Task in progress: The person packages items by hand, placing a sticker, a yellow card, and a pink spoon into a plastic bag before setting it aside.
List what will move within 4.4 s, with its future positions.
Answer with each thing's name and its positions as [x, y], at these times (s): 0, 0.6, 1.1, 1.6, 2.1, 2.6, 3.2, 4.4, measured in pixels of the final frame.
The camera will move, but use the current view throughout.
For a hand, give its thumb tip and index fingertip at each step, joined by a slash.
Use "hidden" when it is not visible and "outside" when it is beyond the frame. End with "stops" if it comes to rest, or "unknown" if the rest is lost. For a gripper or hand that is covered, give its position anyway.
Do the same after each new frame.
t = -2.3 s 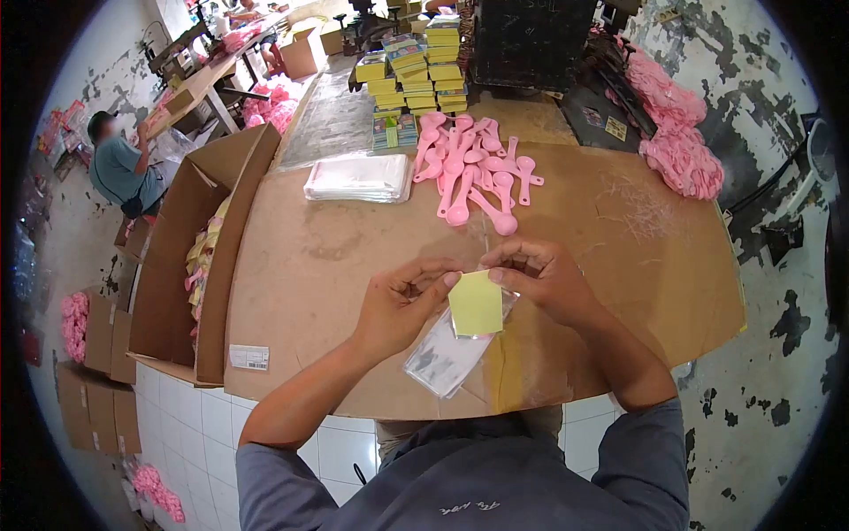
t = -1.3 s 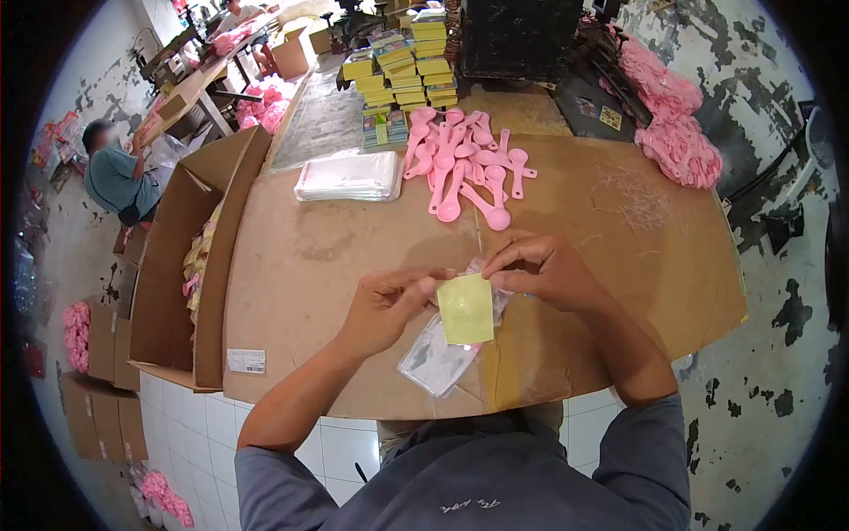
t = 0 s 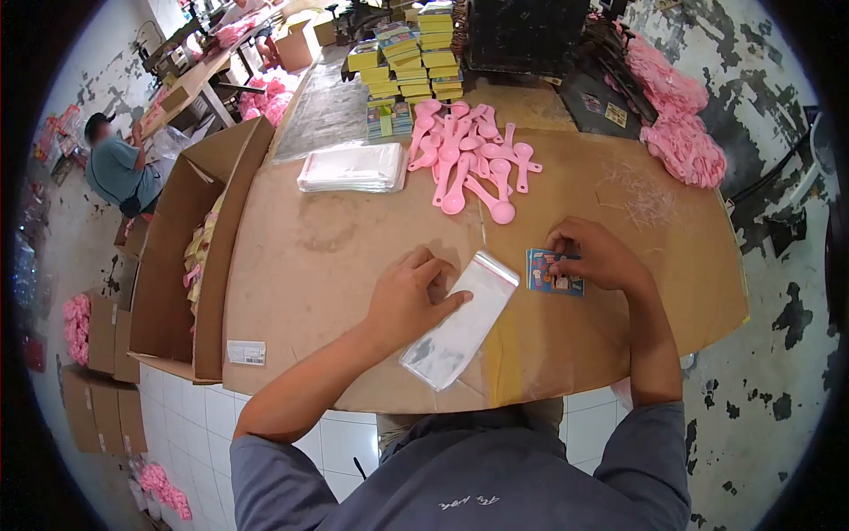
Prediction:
clear plastic bag: [460, 319] [451, 304] [456, 309] [454, 303] [441, 285] [442, 284] [449, 291] [452, 318]
blue picture card with yellow back: [554, 272] [515, 283] [487, 294] [460, 300] [434, 296] [436, 300] [445, 301] [454, 330]
pink plastic spoon: [491, 202] [491, 202] [491, 202] [491, 202] [487, 191] [485, 227] [460, 258] hidden
left hand: [460, 295]/[449, 277] [436, 264]/[435, 251] [462, 297]/[461, 253] [459, 299]/[459, 254] [443, 283]/[439, 239] [447, 284]/[445, 239] [451, 281]/[453, 245] [445, 290]/[452, 252]
right hand: [557, 272]/[555, 251] [513, 278]/[504, 260] [500, 285]/[489, 273] [495, 292]/[485, 277] [481, 200]/[477, 190] [487, 210]/[482, 170] [480, 243]/[478, 211] [480, 246]/[479, 224]

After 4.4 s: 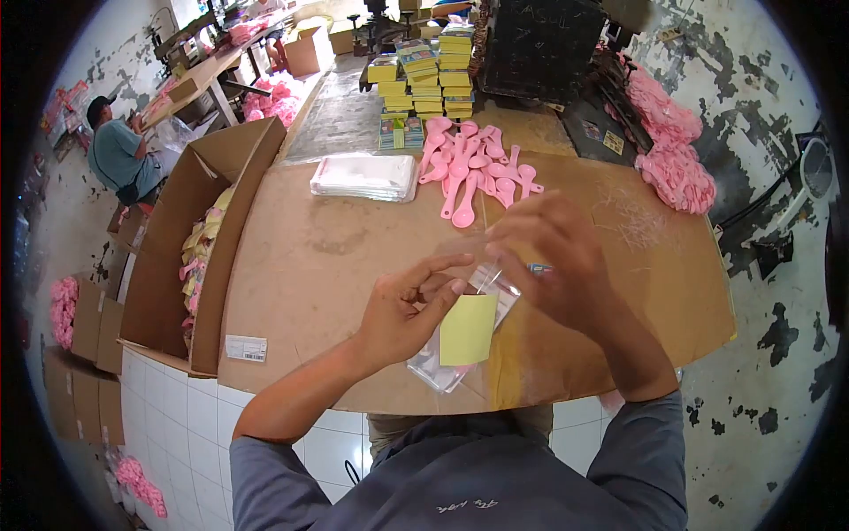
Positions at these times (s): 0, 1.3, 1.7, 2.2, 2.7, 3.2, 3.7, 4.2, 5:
clear plastic bag: [468, 316] [470, 298] [478, 300] [481, 307] [477, 306] [470, 291] hidden hidden hidden
blue picture card with yellow back: [467, 329] [470, 309] [478, 302] [481, 309] [477, 307] [470, 291] hidden hidden hidden
blue picture card with yellow back: [539, 269] [539, 269] [539, 269] [539, 269] [539, 269] [539, 269] [539, 269] [568, 266] [531, 283]
left hand: [461, 292]/[468, 257] [455, 274]/[461, 252] [456, 279]/[463, 262] [452, 288]/[462, 276] [452, 281]/[461, 268] [457, 291]/[462, 274] [365, 213]/[368, 196] [460, 296]/[452, 289] [451, 286]/[449, 275]
right hand: [499, 250]/[502, 230] [564, 256]/[557, 230] [494, 283]/[485, 265] [508, 277]/[498, 271] [503, 288]/[497, 270] [506, 294]/[494, 272] [559, 269]/[558, 246] [560, 281]/[560, 261] [521, 298]/[514, 285]

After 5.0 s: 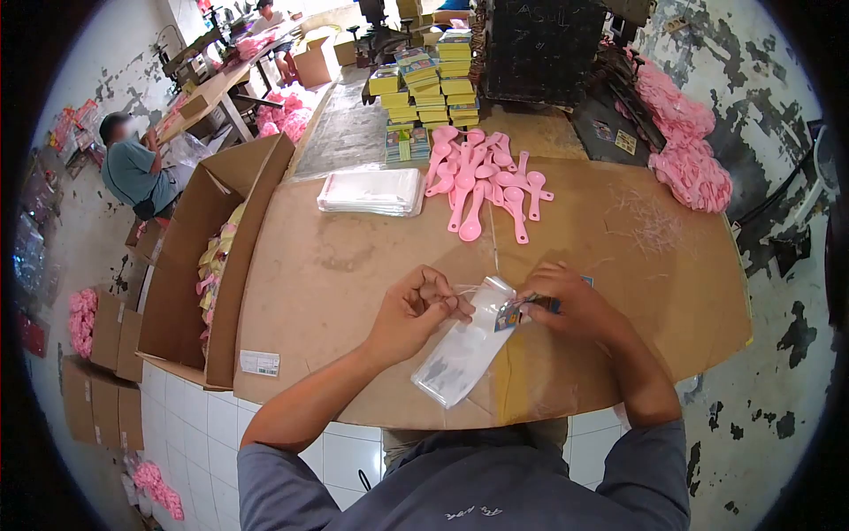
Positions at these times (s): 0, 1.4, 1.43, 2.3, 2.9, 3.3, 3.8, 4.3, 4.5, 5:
clear plastic bag: [459, 335] [470, 335] [471, 335] [479, 329] [462, 333] [458, 321] [461, 332] [462, 332] [461, 336] [467, 338]
blue picture card with yellow back: [523, 311] [490, 302] [487, 303] [494, 303] [456, 339] [450, 329] [454, 339] [456, 337] [456, 341] [460, 345]
pink plastic spoon: [516, 212] [516, 212] [516, 212] [516, 212] [505, 204] [506, 278] [503, 283] [508, 289] [510, 278] [494, 296]
left hand: [454, 303]/[452, 293] [468, 310]/[465, 270] [468, 310]/[464, 270] [471, 318]/[471, 277] [460, 307]/[467, 291] [454, 297]/[455, 280] [464, 308]/[471, 295] stops
right hand: [527, 314]/[521, 300] [513, 298]/[507, 274] [511, 302]/[504, 278] [516, 291]/[507, 276] [519, 230]/[533, 225] [540, 259]/[533, 251] [529, 263]/[529, 252] [532, 274]/[531, 259] [538, 253]/[545, 234] [516, 276]/[521, 251]

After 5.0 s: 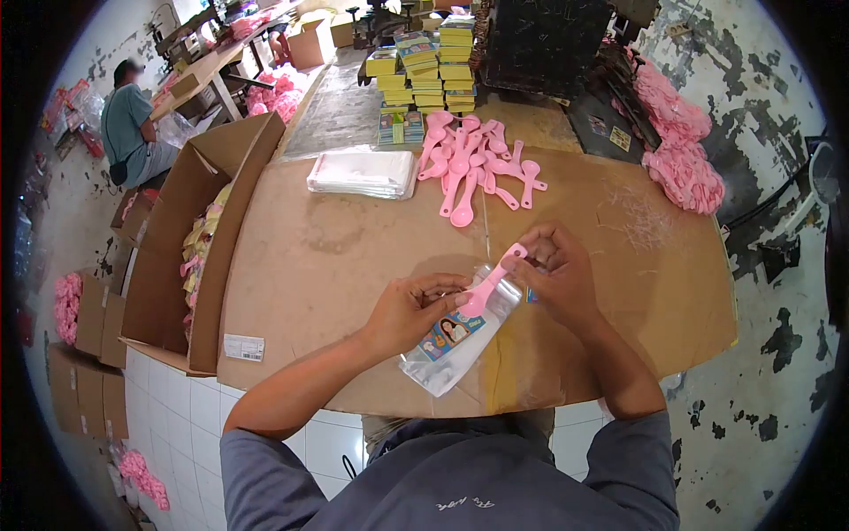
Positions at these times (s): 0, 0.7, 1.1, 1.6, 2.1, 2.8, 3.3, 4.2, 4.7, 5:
clear plastic bag: [458, 325] [484, 308] [482, 323] [462, 337] [459, 342] [453, 308] [463, 295] [476, 305] stops
blue picture card with yellow back: [451, 332] [469, 331] [485, 330] [463, 344] [458, 353] [450, 330] [466, 315] [476, 307] stops
left hand: [461, 298]/[467, 285] [463, 308]/[476, 262] [474, 307]/[483, 274] [466, 304]/[463, 261] [473, 315]/[476, 270] [453, 290]/[456, 254] [453, 276]/[465, 266] [449, 282]/[455, 272] [440, 288]/[455, 279] [448, 281]/[457, 275]
right hand: [511, 263]/[517, 238] [523, 293]/[516, 287] [494, 295]/[491, 272] [475, 295]/[472, 263] [494, 295]/[498, 272] [657, 248]/[650, 248] [606, 232]/[603, 211] [498, 279]/[489, 270] [509, 285]/[495, 276] [501, 285]/[493, 276]

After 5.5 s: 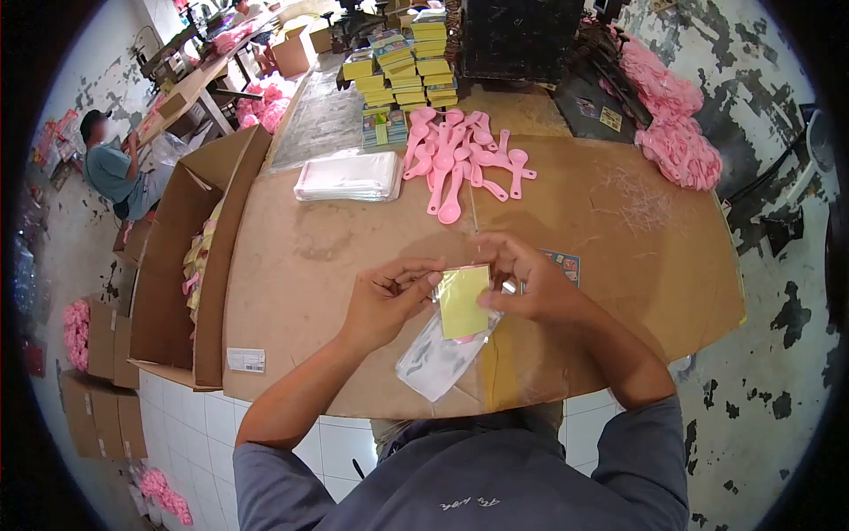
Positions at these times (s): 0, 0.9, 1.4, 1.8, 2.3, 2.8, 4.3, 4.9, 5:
clear plastic bag: hidden [456, 329] [455, 324] [445, 325] [449, 329] [459, 312] [444, 311] [451, 317] [445, 324]
blue picture card with yellow back: [561, 268] [550, 275] [546, 256] [499, 314] [502, 268] [477, 296] [438, 315] [448, 328] [440, 334]
pink plastic spoon: [517, 171] [517, 171] [517, 171] [517, 171] [517, 171] [517, 171] [502, 260] [495, 275] [495, 291]
left hand: [433, 279]/[441, 264] [452, 306]/[440, 287] [445, 294]/[441, 282] [438, 288]/[437, 284] [442, 294]/[435, 257] [453, 306]/[449, 260] [446, 294]/[449, 261] [450, 308]/[458, 292] [452, 307]/[459, 287]
right hand: [481, 295]/[471, 257] [557, 284]/[555, 256] [564, 244]/[559, 234] [509, 308]/[496, 297] [520, 266]/[506, 252] [494, 280]/[483, 260] [513, 263]/[502, 253] [505, 277]/[495, 266] [505, 290]/[494, 282]

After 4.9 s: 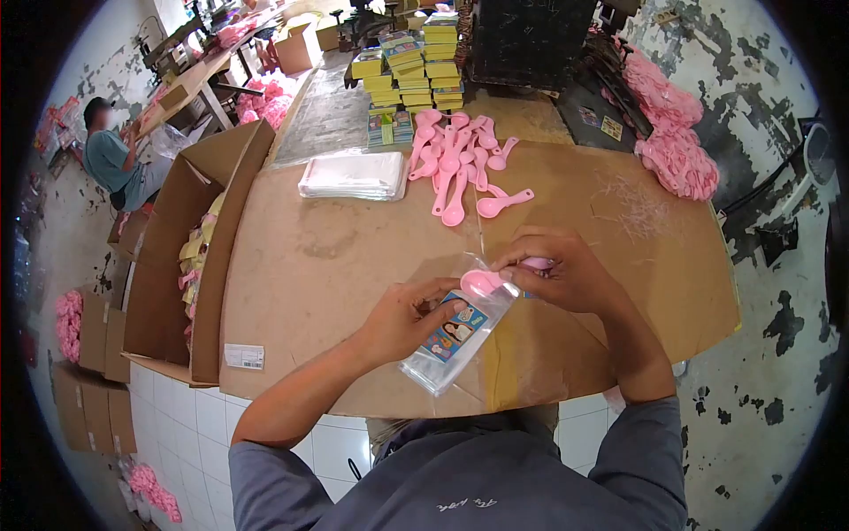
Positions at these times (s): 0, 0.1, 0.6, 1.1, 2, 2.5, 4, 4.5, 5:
clear plastic bag: [458, 316] [452, 323] [457, 327] [458, 327] [458, 325] [453, 339] [451, 350] [450, 319] [462, 308]
blue picture card with yellow back: [452, 328] [445, 333] [451, 336] [451, 343] [447, 341] [453, 350] [451, 362] [449, 337] [462, 325]
pink plastic spoon: [501, 276] [501, 292] [502, 284] [499, 288] [500, 290] [453, 337] hidden hidden hidden
left hand: [456, 308]/[463, 292] [458, 306]/[465, 287] [460, 312]/[471, 296] [462, 311]/[474, 293] [463, 316]/[474, 295] [466, 316]/[481, 300] [459, 325]/[459, 273] [453, 303]/[460, 275] [458, 293]/[465, 278]
right hand: [512, 278]/[503, 267] [511, 291]/[501, 282] [504, 269]/[493, 258] [498, 268]/[488, 257] [500, 274]/[487, 263] [495, 304]/[437, 266] [469, 296]/[466, 272] [657, 200]/[649, 190] [520, 288]/[512, 256]

